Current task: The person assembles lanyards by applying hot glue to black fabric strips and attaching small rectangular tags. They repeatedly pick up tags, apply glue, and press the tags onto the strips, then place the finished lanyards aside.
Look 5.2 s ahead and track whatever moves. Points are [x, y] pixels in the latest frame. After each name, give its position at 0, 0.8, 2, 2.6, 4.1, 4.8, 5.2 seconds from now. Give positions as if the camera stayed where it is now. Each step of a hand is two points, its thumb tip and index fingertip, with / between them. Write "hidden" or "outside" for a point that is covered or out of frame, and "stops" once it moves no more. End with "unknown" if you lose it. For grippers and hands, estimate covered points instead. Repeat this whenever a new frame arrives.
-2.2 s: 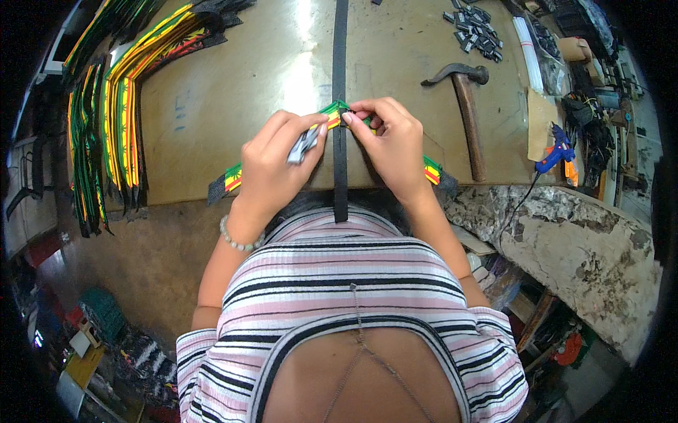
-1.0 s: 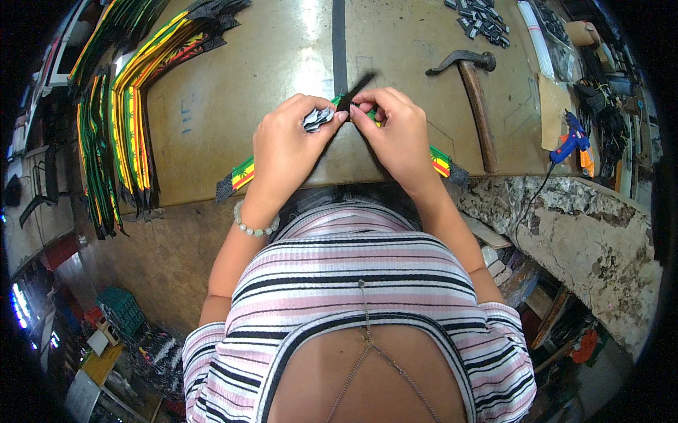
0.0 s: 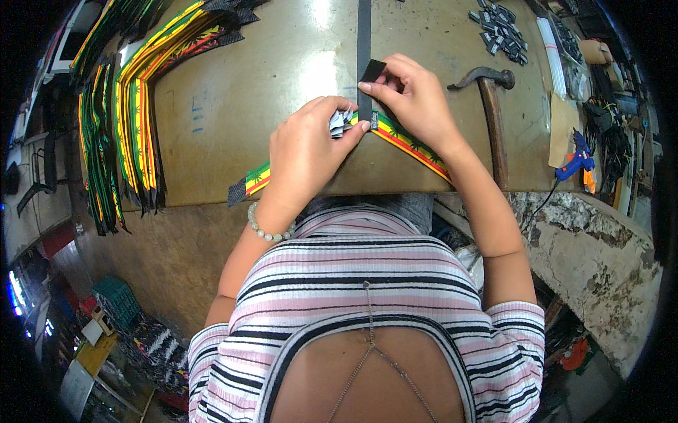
green, yellow and red V-shaped strap: [360, 118] [365, 116] [358, 118] [385, 106] [353, 103] [363, 99] [360, 98]
black fabric strip: [364, 74] [364, 74] [365, 68] [379, 49] [361, 126] [367, 153] [372, 146]
wooden-handled claw hammer: [492, 112] [492, 112] [448, 167] [508, 82] stops
bunch of white printed labels: [340, 123] [353, 131] [324, 143] [337, 134] [334, 101] [349, 107] [325, 118]
small black tag: [375, 121] [375, 121] [375, 121] [387, 103] hidden hidden hidden
left hand: [364, 125]/[348, 110] [365, 129]/[365, 103] [331, 136]/[331, 122] [346, 131]/[340, 120] [341, 105]/[334, 89] [341, 115]/[353, 86] [334, 115]/[337, 92]
right hand: [362, 89]/[379, 83] [402, 145]/[377, 124] [408, 165]/[424, 150] [474, 104]/[475, 88] [368, 107]/[355, 88] [402, 189]/[385, 171] [570, 150]/[576, 158]

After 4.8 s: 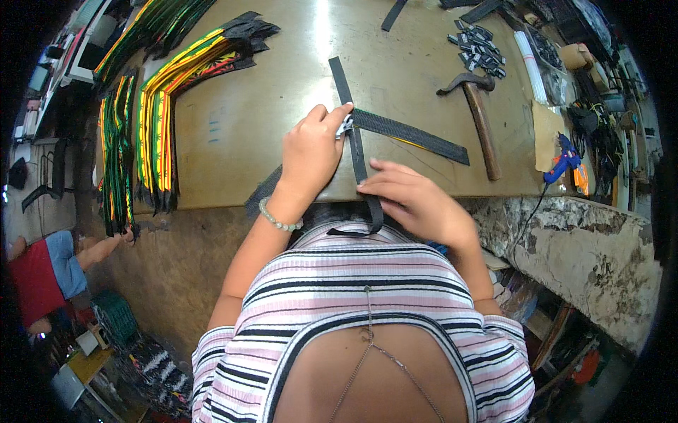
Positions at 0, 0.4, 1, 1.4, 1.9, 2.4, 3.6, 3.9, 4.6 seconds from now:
green, yellow and red V-shaped strap: [357, 118] [353, 116] [363, 105] [362, 105] [362, 105] stops
blue hot glue gun: [566, 158] [568, 155] [422, 85] [414, 94] [458, 106] [556, 154] stops
bunch of white printed labels: [345, 126] [324, 134] [342, 126] [342, 127] [339, 123] [319, 122] [326, 160] [328, 157] [330, 149]
white printed label: hidden hidden hidden hidden hidden hidden [360, 144] [390, 147] hidden
left hand: [338, 133]/[348, 107] [332, 132]/[334, 111] [338, 130]/[352, 106] [339, 131]/[352, 106] [339, 124]/[349, 102] [305, 102]/[325, 83] [330, 136]/[351, 110] [326, 126]/[355, 115] [332, 125]/[347, 126]
right hand: [394, 197]/[378, 181] [558, 155]/[565, 162] [415, 96]/[434, 81] [412, 110]/[429, 87] [479, 126]/[476, 114] [509, 133]/[512, 131] [368, 138]/[359, 145] [407, 140]/[398, 137] [569, 81]/[572, 84]

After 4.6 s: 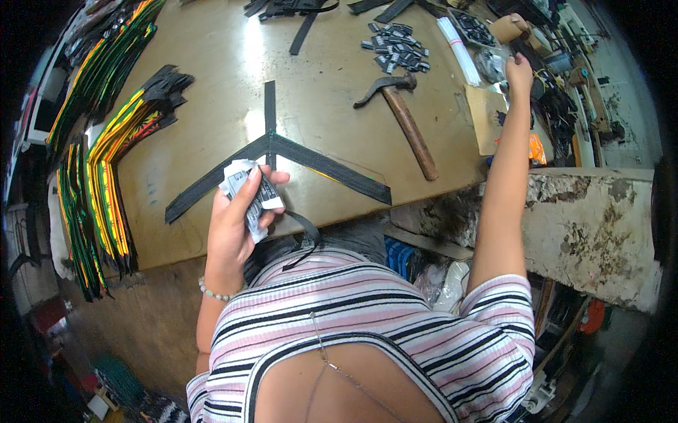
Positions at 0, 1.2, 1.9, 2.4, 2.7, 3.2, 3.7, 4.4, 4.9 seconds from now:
green, yellow and red V-shaped strap: [271, 144] [271, 144] [271, 144] [271, 144] [271, 144] [271, 144] [273, 139] [281, 157] [280, 157]
black fabric strip: [271, 159] [271, 159] [271, 159] [271, 159] [271, 159] [271, 159] [271, 159] [272, 205] [281, 192]
bunch of white printed labels: [252, 192] [240, 192] [230, 182] [225, 189] [235, 193] [241, 182] [248, 143] [264, 163] [265, 165]
black and white printed label: hidden [271, 163] [275, 178] [272, 178] [274, 184] [276, 173] [271, 143] [280, 156] [280, 156]
left hand: [248, 170]/[265, 166] [216, 153]/[259, 143] [266, 179]/[262, 173] [263, 186]/[263, 174] [270, 188]/[269, 179] [267, 175]/[262, 172] [263, 144]/[250, 143] [275, 159]/[260, 154] [274, 160]/[263, 158]
right hand: [504, 55]/[509, 57] [289, 154]/[283, 144] [277, 177]/[273, 168] [279, 184]/[271, 174] [280, 182]/[275, 172] [281, 170]/[279, 163] [276, 142]/[288, 141] [308, 218]/[329, 207] [290, 184]/[292, 162]

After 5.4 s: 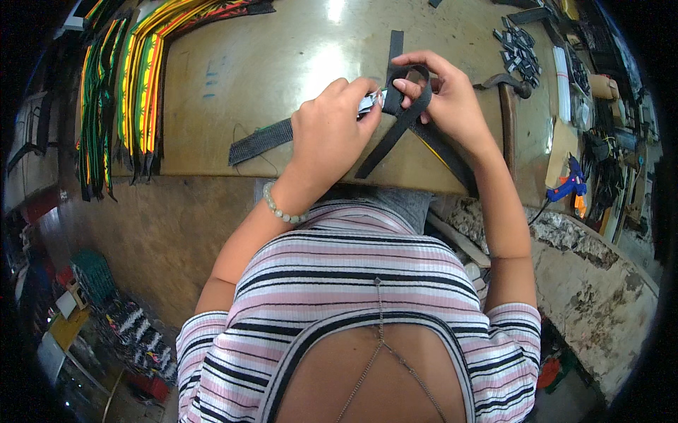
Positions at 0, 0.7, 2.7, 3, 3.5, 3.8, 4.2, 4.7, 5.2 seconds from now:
green, yellow and red V-shaped strap: [392, 102] [397, 104] [391, 101] [395, 103] [391, 100] [389, 98] [402, 103] [556, 7] hidden
black fabric strip: [413, 76] [399, 55] [400, 42] [404, 39] [404, 39] [404, 39] [404, 39] outside hidden
wooden-handled claw hammer: [509, 118] [509, 118] [509, 118] [506, 112] [422, 128] [426, 131] [499, 111] [496, 119] [496, 119]
bunch of white printed labels: [368, 103] [381, 108] [372, 110] [372, 110] [345, 122] [345, 121] [350, 124] [313, 131] [331, 130]
left hand: [379, 102]/[370, 94] [386, 108]/[395, 84] [374, 113]/[377, 93] [376, 112]/[379, 96] [351, 122]/[350, 102] [358, 121]/[349, 99] [365, 123]/[354, 101] [338, 119]/[335, 98] [344, 122]/[344, 108]
right hand: [397, 88]/[395, 66] outside [407, 133]/[389, 108] [489, 108]/[498, 90] [441, 132]/[445, 117] [427, 139]/[435, 132] [487, 112]/[504, 103] outside outside

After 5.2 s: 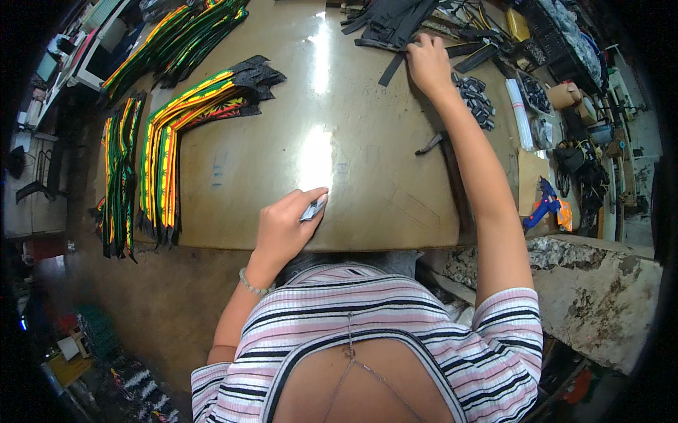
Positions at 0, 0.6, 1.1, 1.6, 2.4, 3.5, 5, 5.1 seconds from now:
blue hot glue gun: [545, 203] [545, 203] [545, 203] [545, 203] [420, 159] [433, 144] [537, 186] [537, 186]
bunch of white printed labels: [312, 209] [313, 207] [339, 253] [333, 215] [334, 223] [332, 221] [323, 158] [320, 158]
black fabric strip: [394, 66] [328, 150] [350, 136] [349, 153] [348, 158] [346, 147] [346, 140] [346, 140]
left hand: [322, 202]/[321, 191] [334, 205]/[333, 211] [351, 251]/[348, 253] [344, 220]/[346, 198] [347, 232]/[346, 209] [346, 229]/[346, 204] [335, 162]/[327, 154] [333, 163]/[325, 155]
right hand: [407, 58]/[407, 49] [328, 147]/[328, 136] [350, 73]/[358, 63] [514, 189]/[516, 193] [425, 169]/[440, 147] [447, 157]/[448, 134] [358, 155]/[360, 145] [359, 156]/[361, 146]

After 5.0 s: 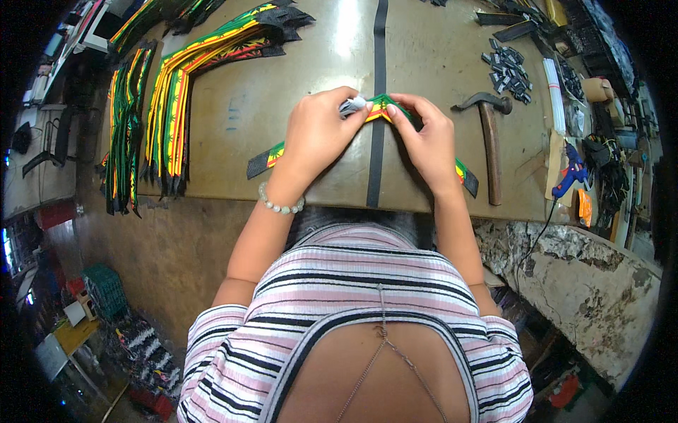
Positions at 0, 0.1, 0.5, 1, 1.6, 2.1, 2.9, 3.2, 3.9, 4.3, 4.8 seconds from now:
blue hot glue gun: [573, 171] [573, 171] [573, 171] [573, 171] [573, 171] [573, 171] [576, 167] [457, 112] [436, 126] [429, 158] [569, 185]
bunch of white printed labels: [353, 105] [349, 104] [358, 220] [360, 219] [360, 219] [359, 128] [363, 127] [363, 127] [363, 126] [363, 126] [359, 134]
black fabric strip: [379, 89] [379, 89] [379, 123] [380, 88] stops
left hand: [366, 110]/[357, 101] [364, 111]/[355, 103] [366, 217]/[371, 204] [362, 212]/[373, 204] [363, 213]/[373, 204] [360, 130]/[368, 111] [363, 130]/[371, 111] [365, 129]/[372, 110] [364, 129]/[371, 109] [363, 130]/[370, 110] [361, 134]/[368, 115]
right hand: [392, 105]/[394, 95] [392, 107]/[394, 97] [393, 106]/[395, 93] [395, 110]/[395, 98] [391, 114]/[390, 101] [388, 128]/[385, 105] [570, 158]/[573, 168] [460, 126]/[481, 106] [430, 138]/[456, 112] [435, 164]/[454, 138] [565, 186]/[566, 199]

